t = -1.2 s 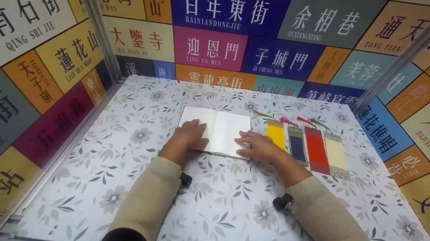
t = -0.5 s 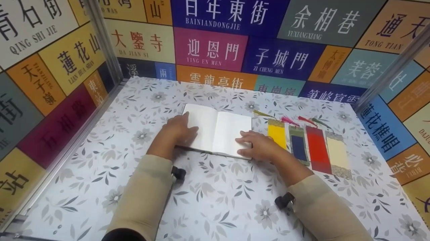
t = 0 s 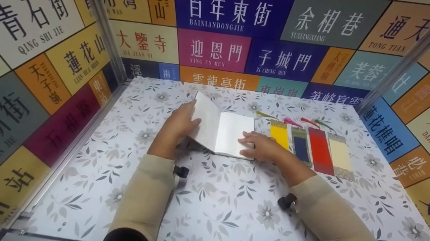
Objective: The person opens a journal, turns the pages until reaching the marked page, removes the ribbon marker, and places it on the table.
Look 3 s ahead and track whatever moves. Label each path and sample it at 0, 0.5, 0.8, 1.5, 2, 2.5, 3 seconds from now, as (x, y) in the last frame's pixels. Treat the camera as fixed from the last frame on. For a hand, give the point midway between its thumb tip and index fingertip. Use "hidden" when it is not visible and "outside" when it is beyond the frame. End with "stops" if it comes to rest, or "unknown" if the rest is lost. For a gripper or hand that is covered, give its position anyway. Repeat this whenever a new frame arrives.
gray-brown hardcover journal: (221, 130) (225, 130) (231, 130) (235, 131) (236, 130) (237, 133) hidden
left hand: (202, 106) (209, 104) (221, 107) (238, 116) (237, 132) (237, 139) unknown
right hand: (243, 143) (244, 143) (244, 140) (246, 108) (250, 120) (244, 140) unknown

